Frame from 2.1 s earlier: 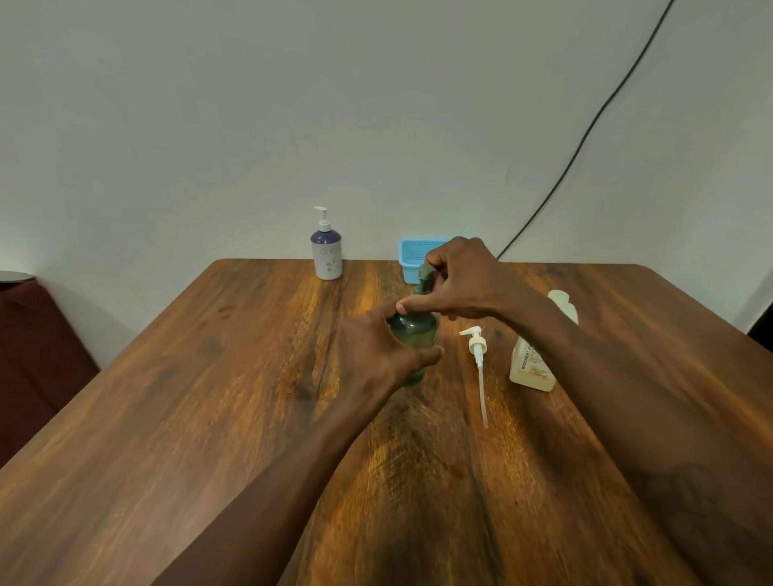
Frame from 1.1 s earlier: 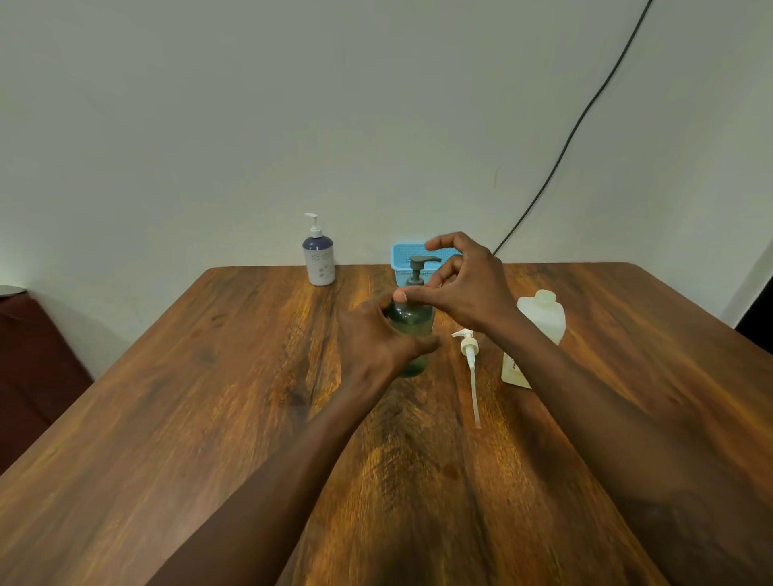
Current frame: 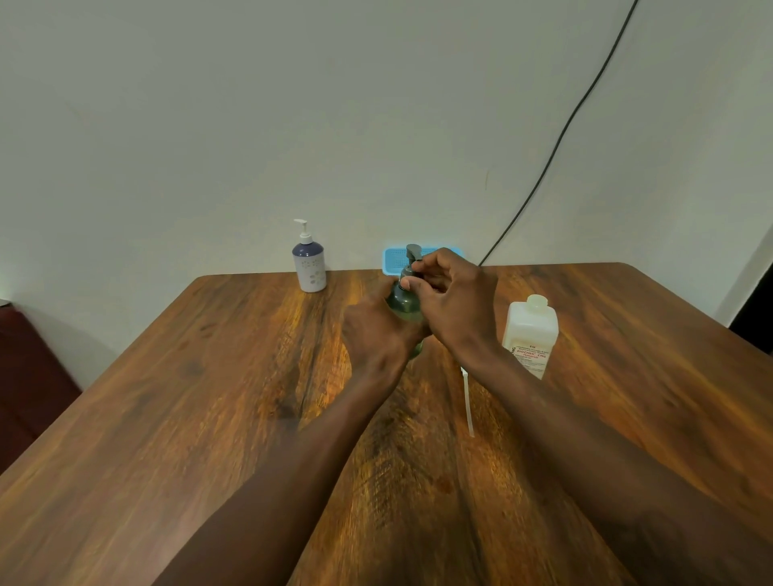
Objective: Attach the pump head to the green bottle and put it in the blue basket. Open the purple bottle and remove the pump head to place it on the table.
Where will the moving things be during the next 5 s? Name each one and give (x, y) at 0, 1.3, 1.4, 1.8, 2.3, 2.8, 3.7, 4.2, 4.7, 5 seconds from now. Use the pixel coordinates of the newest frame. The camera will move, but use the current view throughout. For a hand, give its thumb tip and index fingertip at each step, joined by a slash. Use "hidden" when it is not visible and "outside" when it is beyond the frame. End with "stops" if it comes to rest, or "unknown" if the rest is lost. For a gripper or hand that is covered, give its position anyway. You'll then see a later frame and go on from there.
green pump bottle: (406, 303) (457, 229) (457, 232) (458, 249) stops
purple and white bottle: (310, 267) (310, 267) (310, 267) (310, 267) (310, 267) (310, 267) (322, 260) (362, 293) (401, 347) (408, 368)
white pump head with short tube: (306, 236) (306, 236) (306, 236) (306, 236) (306, 236) (306, 236) (321, 234) (370, 254) (412, 291) (426, 306)
left hand: (433, 305)/(411, 277) (471, 237)/(454, 221) (473, 240)/(455, 228) (469, 258)/(455, 254) (450, 259)/(429, 239) (332, 234)/(294, 222) (344, 258)/(315, 245) (387, 303)/(368, 271) (431, 355)/(406, 313) (431, 379)/(417, 326)
right hand: (407, 279)/(417, 269) (452, 221)/(463, 208) (453, 226)/(462, 212) (452, 245)/(461, 230) (452, 230)/(461, 211) (363, 235)/(369, 216) (322, 236)/(340, 232) (351, 265)/(379, 273) (399, 302)/(402, 271) (407, 327)/(411, 308)

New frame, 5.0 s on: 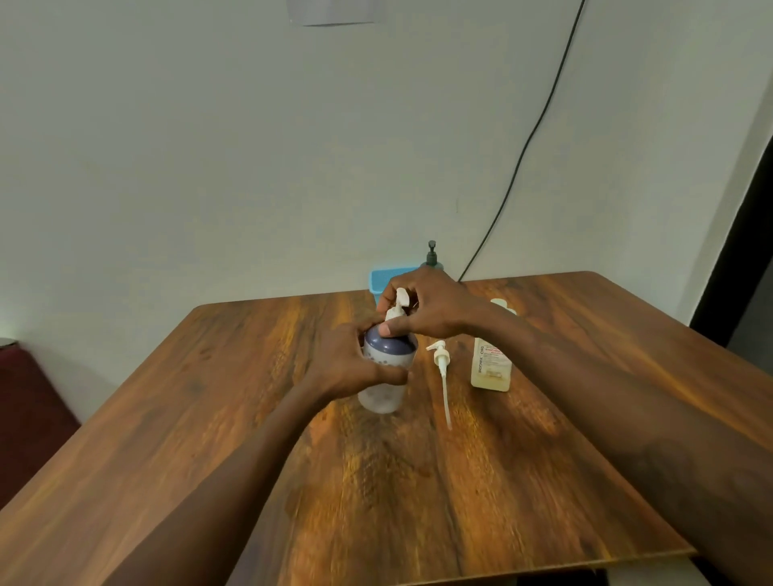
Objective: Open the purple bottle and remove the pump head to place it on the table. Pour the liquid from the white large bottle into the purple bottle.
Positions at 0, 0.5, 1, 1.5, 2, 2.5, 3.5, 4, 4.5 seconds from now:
purple and white bottle: (386, 367) (373, 372) (321, 374) (338, 366) (369, 357) (437, 334) (426, 342) (410, 347) (405, 346)
white pump head with short tube: (396, 311) (394, 317) (402, 303) (395, 392) (395, 405) stops
large white rectangular bottle: (493, 356) (493, 356) (493, 356) (493, 356) (493, 356) (494, 346) (477, 307) (465, 303) (461, 301)
left hand: (406, 374)/(392, 330) (390, 384)/(376, 338) (345, 369)/(312, 347) (361, 366)/(326, 333) (393, 360)/(360, 326) (465, 341)/(432, 299) (453, 348)/(425, 308) (438, 352)/(410, 312) (433, 350)/(406, 315)
right hand: (381, 330)/(385, 314) (372, 328)/(382, 321) (395, 307)/(400, 294) (382, 394)/(395, 388) (409, 358)/(414, 351) (477, 339)/(490, 299) (460, 319)/(474, 285) (453, 323)/(451, 278) (453, 319)/(443, 277)

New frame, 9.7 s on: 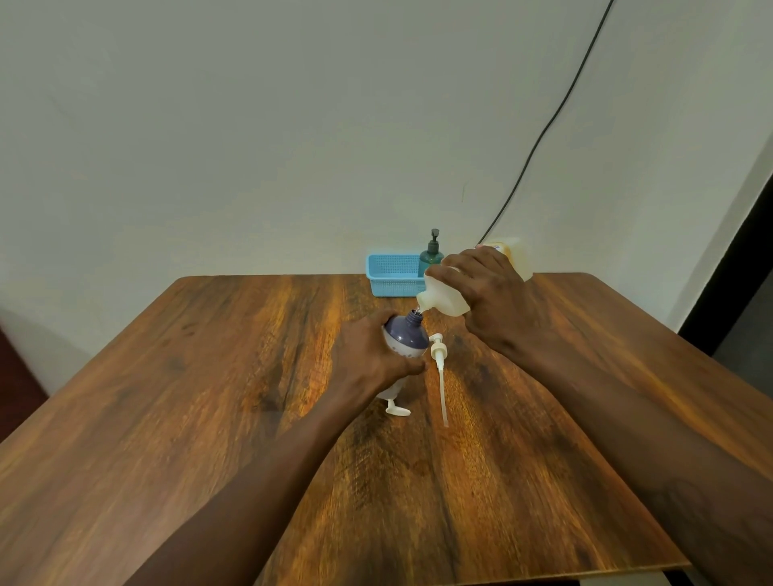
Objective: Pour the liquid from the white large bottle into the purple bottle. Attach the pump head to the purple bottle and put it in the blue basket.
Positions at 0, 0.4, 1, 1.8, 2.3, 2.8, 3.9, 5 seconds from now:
purple and white bottle: (405, 343) (406, 344) (409, 347) (418, 348) (410, 350) (367, 351) (317, 361) (334, 357)
white pump head with short tube: (390, 401) (390, 401) (390, 401) (390, 401) (390, 401) (390, 401) (368, 387) (349, 258)
large white rectangular bottle: (464, 288) (462, 290) (463, 301) (483, 344) (489, 346) (488, 338) stops
left hand: (431, 356)/(406, 318) (432, 356)/(406, 319) (437, 359)/(411, 320) (450, 357)/(421, 313) (440, 359)/(412, 315) (393, 357)/(362, 313) (344, 366)/(313, 323) (363, 358)/(331, 317)
right hand: (462, 306)/(439, 267) (456, 305)/(436, 270) (453, 320)/(442, 278) (470, 349)/(491, 302) (474, 345)/(501, 296) (402, 335)/(409, 286) (381, 395)/(359, 394) (355, 260)/(356, 238)

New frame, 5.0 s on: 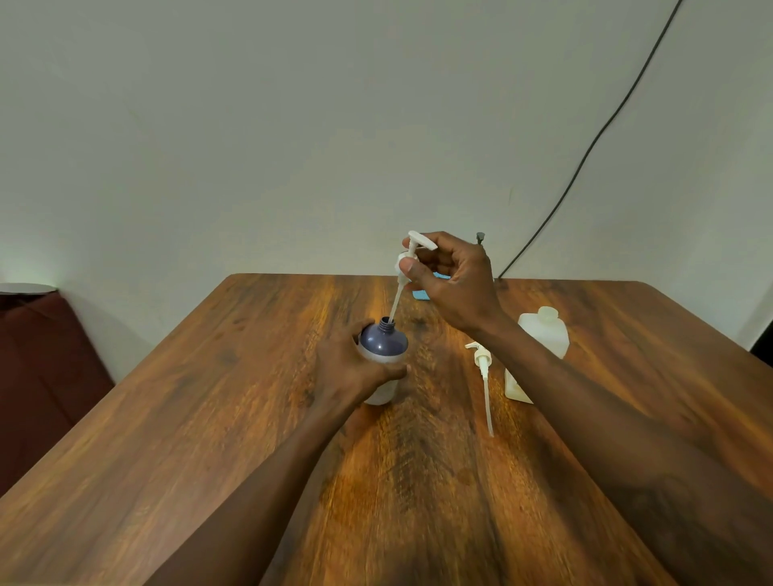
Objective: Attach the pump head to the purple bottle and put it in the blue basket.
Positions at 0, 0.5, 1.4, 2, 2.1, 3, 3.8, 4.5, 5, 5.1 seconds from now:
purple and white bottle: (382, 359) (392, 337) (407, 334) (410, 333) (410, 333) (416, 330) (425, 325) (434, 310) (430, 264) (429, 251)
white pump head with short tube: (406, 262) (398, 288) (419, 283) (420, 279) (422, 280) (422, 278) (431, 275) (445, 266) (439, 229) (437, 220)
left hand: (411, 361)/(379, 319) (425, 338)/(392, 294) (441, 333)/(413, 290) (446, 333)/(418, 291) (447, 334)/(418, 291) (452, 325)/(419, 294) (459, 323)/(433, 295) (455, 304)/(442, 290) (451, 255)/(437, 238) (448, 246)/(435, 230)
right hand: (408, 263)/(410, 242) (400, 291)/(399, 272) (404, 295)/(419, 267) (408, 293)/(424, 272) (409, 294)/(417, 273) (417, 280)/(431, 255) (425, 287)/(426, 268) (439, 277)/(440, 276) (433, 237)/(441, 226) (431, 228)/(439, 220)

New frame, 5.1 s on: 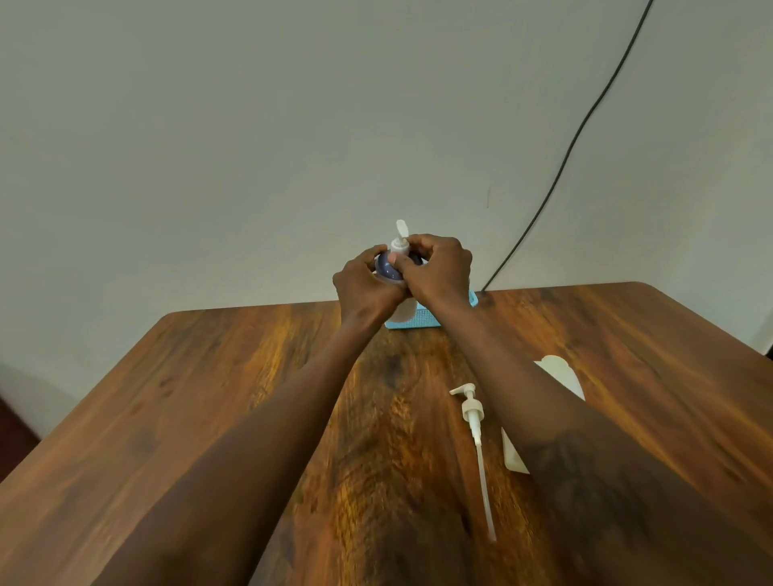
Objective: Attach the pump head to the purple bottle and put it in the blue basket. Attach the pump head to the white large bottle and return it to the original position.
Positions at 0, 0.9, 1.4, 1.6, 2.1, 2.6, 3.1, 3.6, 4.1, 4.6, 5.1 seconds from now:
white pump head with short tube: (400, 243) (404, 261) stops
large white rectangular bottle: (554, 393) (554, 393) (554, 393) (554, 393) (554, 393) (546, 417) (497, 381) (410, 393) (396, 387) (389, 407) (393, 404)
white pump head with long tube: (473, 414) (473, 414) (473, 414) (473, 414) (473, 414) (473, 414) (473, 414) (468, 413) (452, 340) (461, 237) (455, 216)
left hand: (416, 275)/(399, 255) (407, 283)/(400, 282) (403, 280)/(385, 269) (414, 281)/(380, 257) (479, 328)/(452, 284) (589, 446)/(549, 366) (510, 398)/(473, 341) (426, 401)/(386, 341) (415, 394)/(370, 340) (413, 408)/(371, 349) (418, 407)/(374, 346)
right hand: (392, 254)/(402, 242) (398, 267)/(401, 264) (401, 273)/(414, 265) (400, 273)/(413, 260) (449, 302)/(457, 285) (527, 348)/(530, 346) (533, 312)/(524, 337) (457, 398)/(473, 405) (439, 339)/(445, 322) (453, 227)/(458, 210) (450, 204)/(455, 186)

